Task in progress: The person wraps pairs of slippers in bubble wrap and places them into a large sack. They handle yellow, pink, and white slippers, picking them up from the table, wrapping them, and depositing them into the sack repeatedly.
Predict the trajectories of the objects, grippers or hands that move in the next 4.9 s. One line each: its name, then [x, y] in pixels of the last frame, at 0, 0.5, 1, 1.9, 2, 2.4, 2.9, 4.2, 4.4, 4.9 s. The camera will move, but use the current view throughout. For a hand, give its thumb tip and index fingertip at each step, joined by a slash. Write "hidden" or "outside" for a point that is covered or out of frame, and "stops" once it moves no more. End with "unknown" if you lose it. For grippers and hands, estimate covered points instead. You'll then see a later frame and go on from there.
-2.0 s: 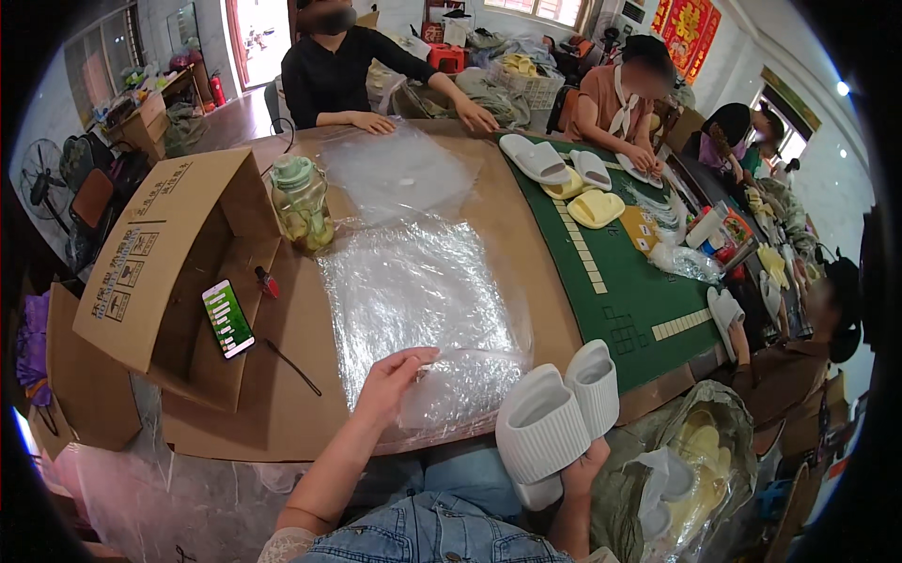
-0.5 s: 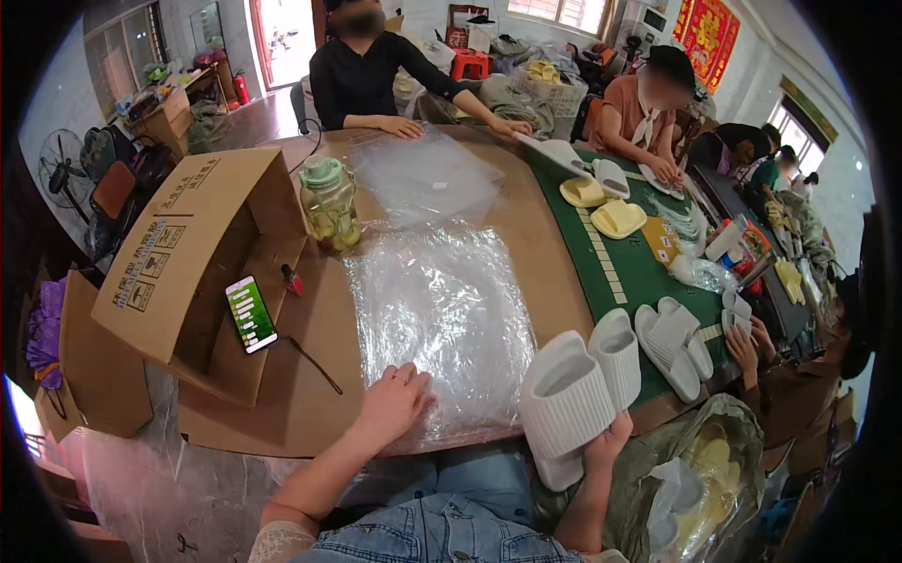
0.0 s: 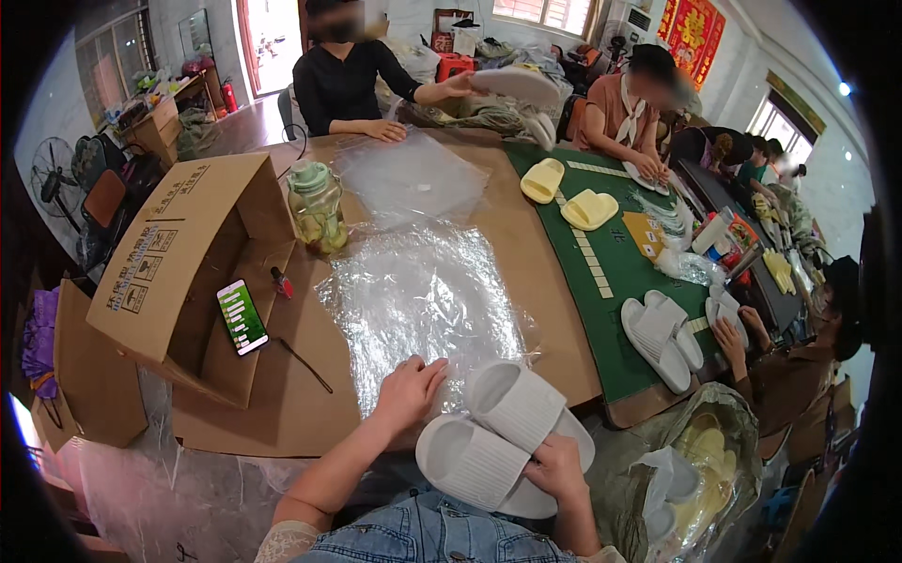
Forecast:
pair of white slippers: [505, 439] [510, 419] [428, 357] [448, 327] [448, 327] [439, 320] [448, 324] [684, 481] [698, 486] [708, 487]
clear plastic bag: [423, 317] [429, 320] [431, 325] [441, 333] [441, 333] [435, 329] [442, 333] [679, 490] [692, 497] [702, 492]
left hand: [443, 378]/[441, 366] [462, 413]/[481, 386] [449, 421]/[471, 397] [406, 349]/[405, 317] [405, 343]/[401, 308] [406, 350]/[401, 312] [381, 335]/[364, 300] [396, 355]/[390, 323] [399, 357]/[392, 324] [403, 359]/[392, 327]
right hand: [520, 459]/[520, 442] [498, 423]/[513, 425] [433, 368]/[441, 363] [455, 450]/[450, 438] [463, 448]/[464, 443] [430, 322]/[453, 322] [439, 320]/[447, 320] [682, 457]/[690, 453] [704, 450]/[711, 448] [672, 345]/[678, 341]

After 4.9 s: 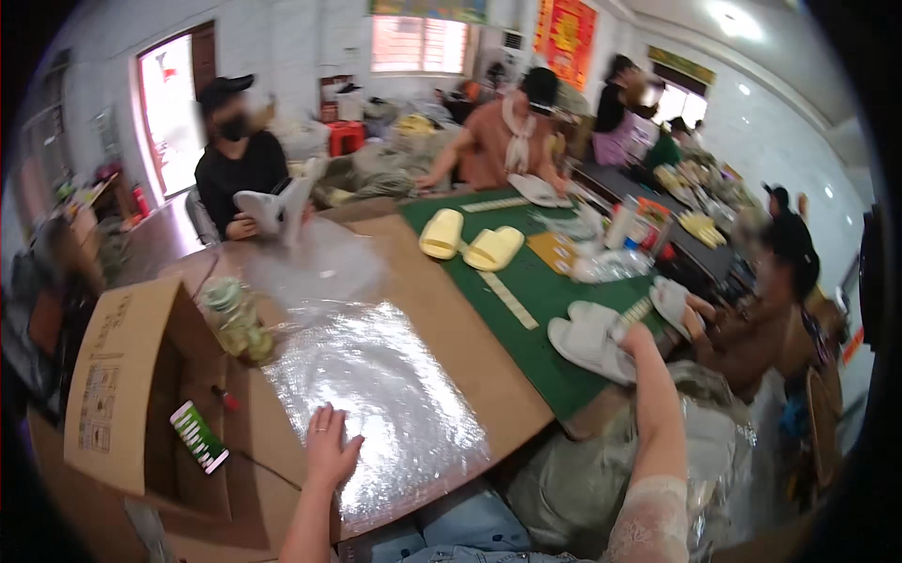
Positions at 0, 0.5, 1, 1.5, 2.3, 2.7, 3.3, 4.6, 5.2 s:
pair of white slippers: [599, 341] [534, 349] [495, 375] [502, 380] [471, 483] [433, 465] [388, 418] [387, 425] [415, 458]
clear plastic bag: [378, 405] [378, 405] [378, 405] [366, 410] [360, 409] [362, 407] [366, 414] [373, 418] [422, 463]
left hand: [346, 445]/[325, 419] [356, 439]/[335, 414] [398, 478]/[384, 444] [382, 462]/[384, 448] [394, 456]/[394, 443] [412, 463]/[415, 448] [423, 482]/[434, 464] [341, 437]/[321, 415] [322, 432]/[308, 410]
right hand: [597, 341]/[603, 335] [536, 342]/[547, 341] [487, 368]/[509, 366] [502, 373]/[513, 376] [474, 491]/[485, 486] [431, 472]/[442, 468] [388, 426]/[405, 424] [383, 421]/[401, 421] [422, 455]/[436, 454]

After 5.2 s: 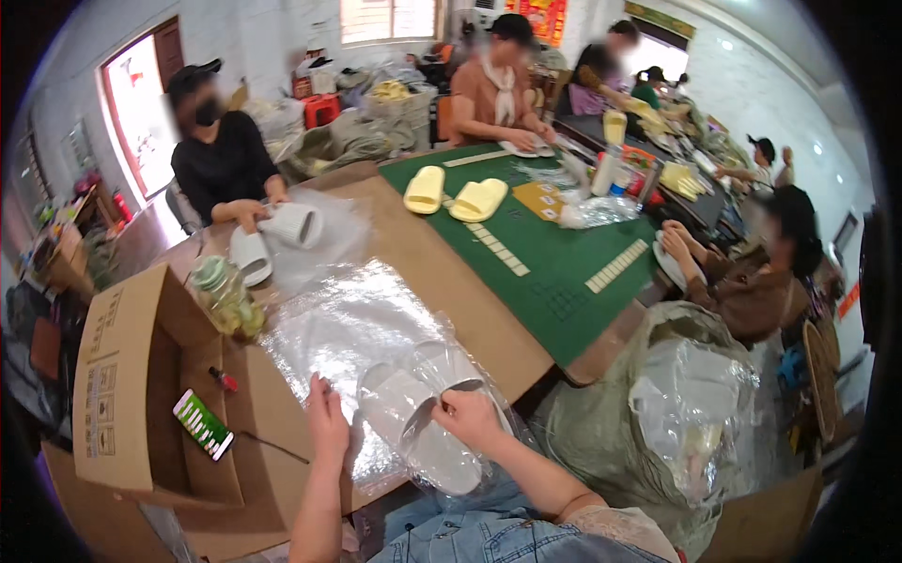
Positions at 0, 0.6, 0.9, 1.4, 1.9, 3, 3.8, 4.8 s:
pair of white slippers: [427, 415] [734, 368] [711, 376] [681, 378] stops
pair of white slippers: [671, 260] [671, 260] [671, 260] [671, 260] [671, 260] [565, 281] [500, 297] [538, 364]
clear plastic bag: [434, 419] [739, 381] [713, 388] [683, 393] [672, 388] [683, 388] stops
left hand: [332, 396]/[317, 374] [341, 399]/[324, 375] [337, 399]/[322, 376] [338, 402]/[323, 379] [339, 405]/[323, 380] [355, 409]/[328, 382] [358, 408]/[329, 380] [412, 444]/[396, 407]
right hand: [434, 410]/[448, 409] [742, 369]/[752, 369] [719, 372]/[736, 369] [689, 384]/[695, 377] [688, 375]/[695, 363] [533, 288]/[547, 273] [504, 292]/[513, 274] [548, 356]/[549, 342]

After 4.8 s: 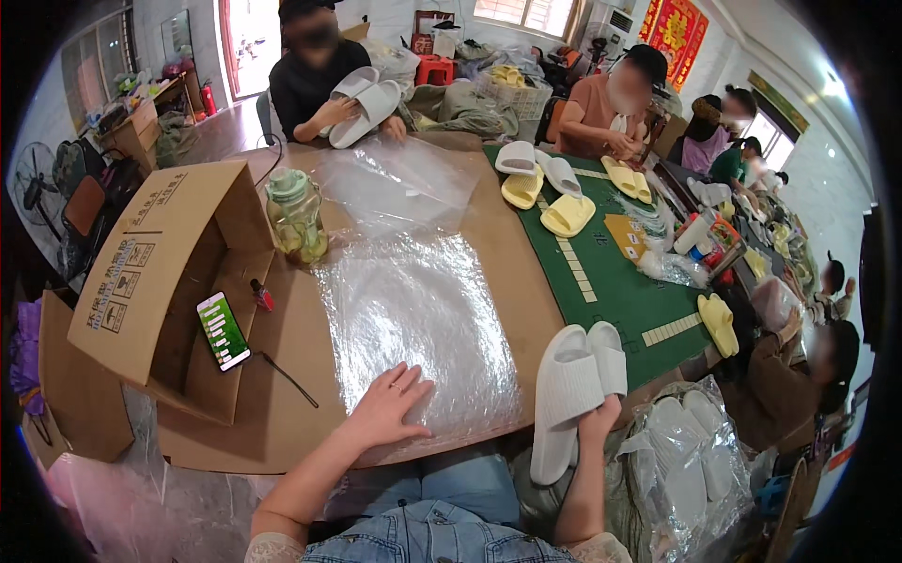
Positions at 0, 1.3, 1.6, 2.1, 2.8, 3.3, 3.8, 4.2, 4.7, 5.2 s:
pair of white slippers: [578, 394] [517, 440] [546, 410] [534, 342] [571, 366] stops
stack of clear plastic bags: [775, 303] [775, 303] [775, 303] [775, 303] [775, 303] [621, 305] [622, 300] [622, 229] [463, 296] [452, 344]
left hand: [427, 425]/[427, 384] [428, 418]/[426, 383] [446, 378]/[437, 329] [455, 367]/[447, 327] [544, 341]/[542, 308] [618, 291]/[607, 280] [622, 323]/[627, 295] [602, 286]/[606, 229] [482, 346]/[464, 294] [450, 386]/[428, 341]
right hand: [587, 389]/[592, 376] [520, 452]/[525, 433] [545, 411]/[548, 392] [520, 340]/[531, 335] [621, 378]/[626, 369] [664, 341]/[658, 333] [628, 311]/[610, 302] [590, 276]/[569, 262] [479, 324]/[453, 303] [499, 361]/[476, 345]

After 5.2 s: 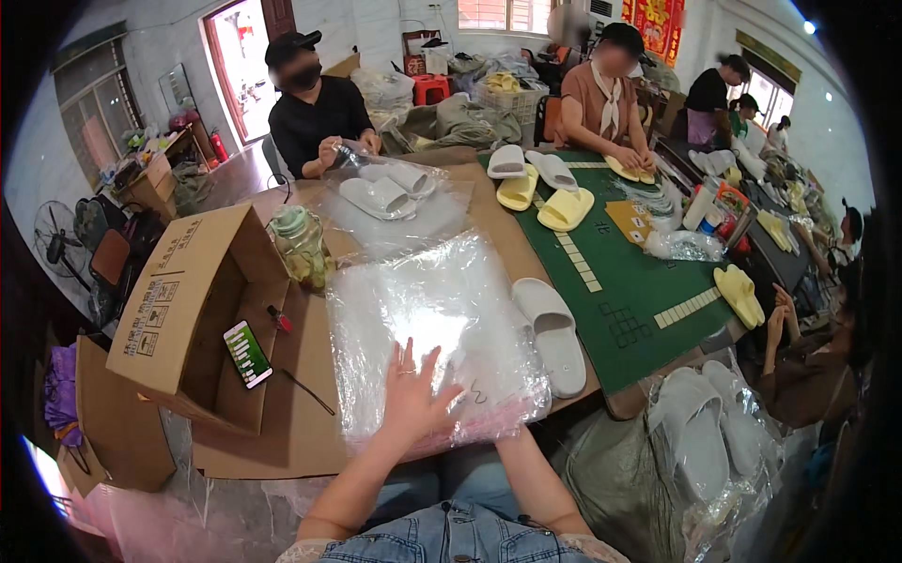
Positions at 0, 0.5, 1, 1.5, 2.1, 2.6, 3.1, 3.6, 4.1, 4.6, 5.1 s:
pair of white slippers: [547, 335] [547, 335] [545, 325] [596, 294] [465, 314] [492, 296] [502, 442] [494, 414] [422, 342] [435, 327] [437, 336]
left hand: [453, 386]/[429, 346] [372, 377]/[342, 346] [386, 380]/[364, 337] [413, 393]/[395, 357] [418, 384]/[399, 349] [427, 412]/[430, 382] [431, 373]/[435, 352] [457, 408]/[470, 381] [440, 415]/[467, 390] [436, 404]/[448, 377] [388, 361]/[370, 326]
right hand: [505, 359]/[483, 346] [510, 362]/[512, 343] [530, 344]/[544, 328] [610, 302]/[615, 298] [470, 309]/[476, 302] [509, 303]/[513, 290] [519, 462]/[505, 442] [491, 416]/[499, 407] [429, 353]/[434, 346] [431, 333]/[442, 323] [459, 446]/[448, 432]

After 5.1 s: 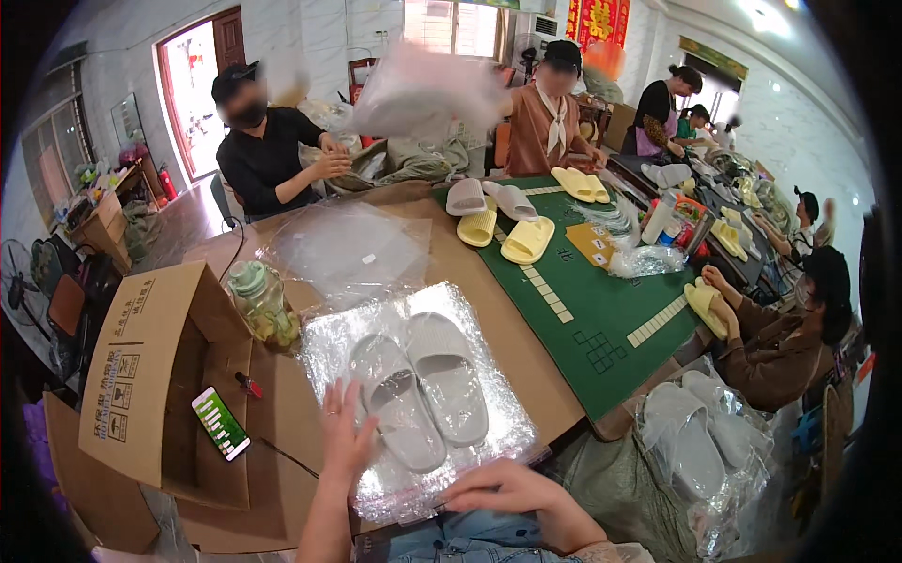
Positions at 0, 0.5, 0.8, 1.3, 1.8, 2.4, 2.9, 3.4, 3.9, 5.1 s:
pair of white slippers: [700, 429] [700, 429] [700, 429] [700, 429] [696, 453] [697, 486] [677, 487] stops
clear plastic bag: [705, 442] [705, 442] [705, 442] [705, 442] [706, 462] [711, 490] [698, 495] [681, 505] [684, 487] [684, 487]
large green woven sack: [655, 486] [655, 486] [655, 486] [655, 486] [676, 497] [684, 502] [691, 504] [689, 506] [671, 494] [663, 469]
left hand: [372, 418]/[349, 384] [334, 410]/[318, 398] [332, 419]/[324, 407] [328, 414]/[307, 388] [617, 500]/[650, 478] [632, 488]/[652, 483] [604, 495]/[622, 497] [605, 497]/[618, 496] [598, 495]/[612, 490] [613, 477]/[620, 470]
right hand: [464, 497]/[449, 485] [486, 395]/[498, 371] [483, 404]/[487, 390] [491, 408]/[509, 382] [682, 419]/[688, 388] [702, 466]/[709, 447] [615, 495]/[618, 478] [672, 509]/[700, 473] [749, 503]/[759, 501] [705, 504]/[704, 501]

